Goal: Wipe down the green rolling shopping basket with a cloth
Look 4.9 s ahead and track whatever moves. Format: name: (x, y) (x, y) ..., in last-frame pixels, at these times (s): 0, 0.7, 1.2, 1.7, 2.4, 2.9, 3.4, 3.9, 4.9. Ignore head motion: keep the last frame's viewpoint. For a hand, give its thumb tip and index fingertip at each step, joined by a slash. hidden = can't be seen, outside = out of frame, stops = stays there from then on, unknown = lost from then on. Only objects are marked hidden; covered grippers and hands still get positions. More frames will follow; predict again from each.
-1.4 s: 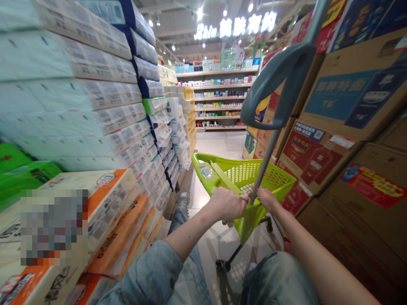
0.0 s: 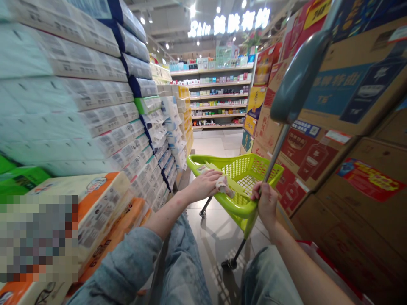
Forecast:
white patterned cloth: (223, 184) (233, 179) (211, 160) (214, 163) (220, 171) (220, 186) (215, 180) (204, 178) (223, 189)
left hand: (222, 188)/(227, 182) (232, 182)/(224, 186) (215, 161)/(208, 169) (217, 164)/(211, 173) (221, 171)/(220, 174) (222, 195)/(220, 179) (211, 187)/(213, 175) (210, 170)/(202, 180) (217, 199)/(221, 181)
right hand: (263, 184)/(255, 191) (267, 181)/(258, 189) (265, 180)/(256, 188) (277, 178)/(265, 183) (243, 177)/(240, 179) (238, 178)/(243, 196) (239, 179)/(246, 198) (243, 177)/(251, 197) (256, 172)/(262, 188)

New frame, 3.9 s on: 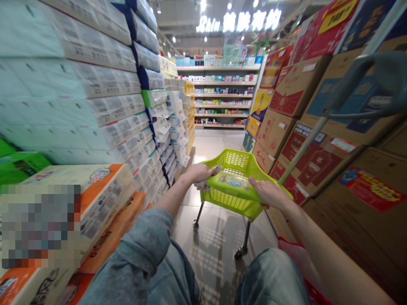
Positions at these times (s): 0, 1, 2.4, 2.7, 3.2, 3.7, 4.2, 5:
white patterned cloth: (209, 176) (229, 188) (214, 183) (219, 185) (209, 184) (204, 177) (207, 191) (207, 185)
left hand: (216, 168)/(206, 178) (222, 197)/(227, 180) (215, 194)/(209, 185) (222, 197)/(213, 188) (207, 184)/(209, 177) (206, 185)/(205, 175) (207, 187)/(209, 181) (214, 172)/(218, 175)
right hand: (249, 178)/(255, 197) (262, 173)/(266, 190) (267, 172)/(266, 182) (252, 172)/(245, 174) (235, 173)/(236, 182) (234, 174)/(235, 182) (236, 177)/(237, 182) (240, 181)/(240, 188)

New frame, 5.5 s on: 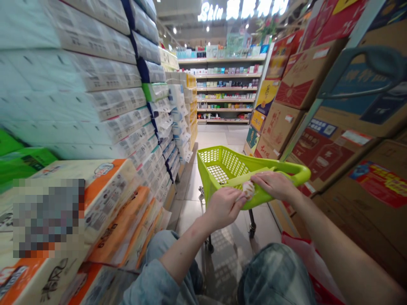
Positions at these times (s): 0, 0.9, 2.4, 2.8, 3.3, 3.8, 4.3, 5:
white patterned cloth: (247, 190) (220, 186) (209, 197) (211, 193) (210, 198) (209, 195) (232, 187) (246, 194)
left hand: (246, 198)/(245, 203) (223, 173)/(227, 179) (213, 198)/(220, 197) (218, 201)/(220, 196) (219, 204)/(222, 206) (211, 198)/(217, 200) (230, 186)/(234, 194) (245, 199)/(243, 207)
right hand: (252, 177)/(249, 183) (248, 172)/(252, 179) (248, 172)/(250, 178) (246, 172)/(249, 180) (236, 180)/(243, 188) (237, 184)/(246, 193) (241, 182)/(249, 190) (259, 173)/(261, 170)

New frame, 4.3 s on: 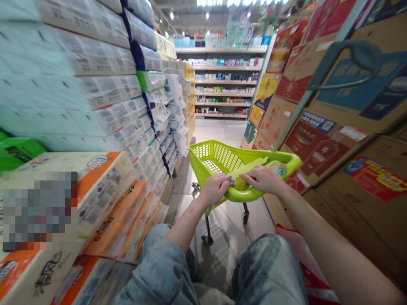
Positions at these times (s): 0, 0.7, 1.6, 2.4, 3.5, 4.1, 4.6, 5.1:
green rolling shopping basket: (229, 171) (225, 173) (224, 174) (222, 176) (227, 171) stops
white patterned cloth: (231, 181) (245, 187) (231, 193) (239, 192) (254, 169) (261, 165) (260, 155) (254, 169)
left hand: (229, 180)/(233, 188) (244, 193)/(241, 201) (247, 179)/(242, 187) (248, 188)/(246, 185) (254, 174)/(255, 175) (249, 175)/(261, 166) (265, 164)/(272, 159) (248, 179)/(260, 175)
right hand: (240, 176)/(247, 184) (257, 168)/(259, 165) (257, 166)/(256, 168) (265, 158)/(264, 165) (264, 154)/(262, 163) (270, 153)/(269, 151) (270, 152)/(267, 152) (271, 151)/(267, 157)

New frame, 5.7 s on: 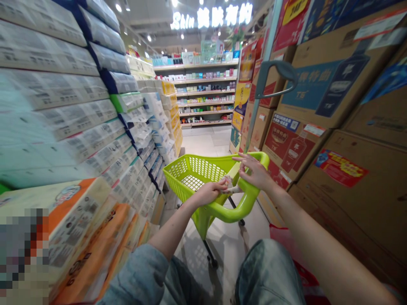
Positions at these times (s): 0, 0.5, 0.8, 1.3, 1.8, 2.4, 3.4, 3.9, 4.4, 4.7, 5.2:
green rolling shopping basket: (207, 182) (210, 182) (210, 182) (212, 180) (210, 179) (210, 179) (207, 184) (203, 180) (192, 179) (193, 180) (196, 180)
white patterned cloth: (228, 185) (229, 184) (230, 183) (230, 174) (222, 189) (213, 191) (248, 217) (224, 214) (217, 177) (225, 174) (198, 190)
left hand: (220, 192)/(233, 189) (222, 192)/(232, 188) (222, 190)/(233, 186) (224, 186)/(234, 178) (216, 191)/(221, 189) (208, 192)/(207, 194) (246, 236)/(257, 226) (210, 216)/(218, 202) (209, 182)/(212, 176) (220, 175)/(222, 172) (186, 196)/(190, 190)
right hand: (239, 170)/(241, 173) (240, 170)/(241, 172) (245, 159)/(241, 152) (252, 154)/(247, 160) (247, 155)/(243, 163) (247, 156)/(244, 165) (249, 158)/(244, 166) (239, 157)/(234, 166) (225, 153)/(219, 164) (226, 153)/(220, 164) (228, 155)/(221, 166)

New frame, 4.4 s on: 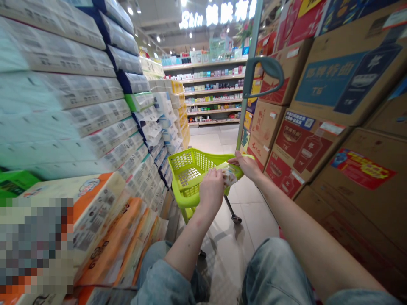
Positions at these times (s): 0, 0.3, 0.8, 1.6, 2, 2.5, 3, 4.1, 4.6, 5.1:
green rolling shopping basket: (202, 175) (203, 176) (205, 176) (207, 176) (211, 176) (212, 176) (211, 177) (211, 179) stops
white patterned cloth: (228, 174) (236, 172) (209, 186) (219, 206) (219, 205) (211, 206) (216, 205) (214, 202) (204, 210) (205, 215)
left hand: (220, 179)/(223, 173) (231, 172)/(233, 170) (197, 191)/(201, 186) (214, 206)/(218, 196) (223, 210)/(218, 201) (216, 208)/(211, 200) (213, 195)/(218, 193) (213, 211)/(212, 200) (200, 205)/(199, 201) (204, 208)/(201, 206)
right hand: (236, 151)/(229, 162) (237, 151)/(230, 162) (240, 152)/(231, 164) (239, 159)/(236, 165) (244, 160)/(240, 165) (242, 160)/(241, 165) (228, 168)/(230, 171) (236, 167)/(236, 175) unknown

